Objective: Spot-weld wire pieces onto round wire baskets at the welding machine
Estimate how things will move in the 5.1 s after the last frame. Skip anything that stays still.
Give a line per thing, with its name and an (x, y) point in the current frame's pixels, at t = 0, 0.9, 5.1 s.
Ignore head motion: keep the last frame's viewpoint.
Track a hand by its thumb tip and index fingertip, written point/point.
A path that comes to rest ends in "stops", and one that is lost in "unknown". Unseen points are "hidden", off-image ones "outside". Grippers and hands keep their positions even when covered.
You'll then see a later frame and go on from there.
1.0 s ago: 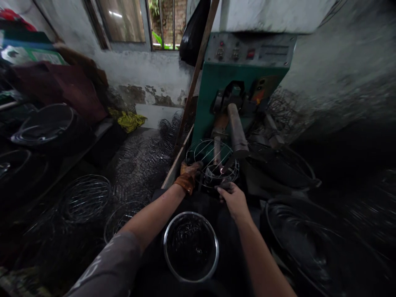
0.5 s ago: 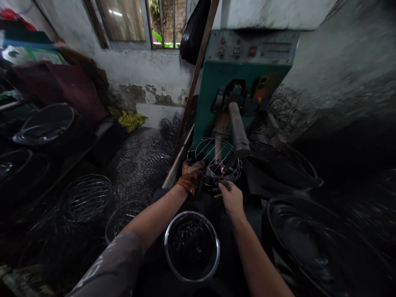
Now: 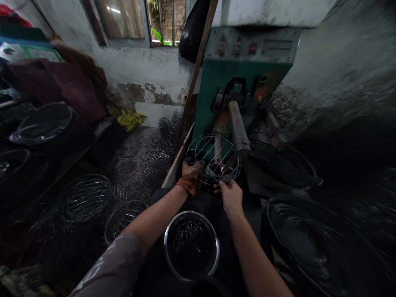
right hand: (217, 179)/(221, 181) (219, 177)/(221, 179) (209, 196)/(214, 197)

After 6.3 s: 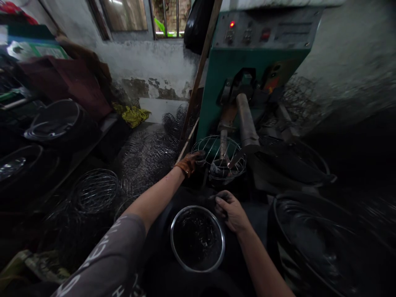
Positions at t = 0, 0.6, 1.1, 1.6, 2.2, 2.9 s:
right hand: (216, 198)/(219, 199) (220, 191)/(221, 190) (221, 182)/(224, 185) (222, 180)/(227, 182) (223, 178)/(229, 183) (221, 180)/(224, 185)

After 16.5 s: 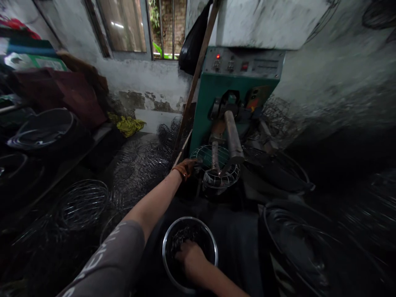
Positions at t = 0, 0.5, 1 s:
right hand: (181, 269)/(178, 265) (196, 229)/(196, 230) (213, 191)/(213, 194)

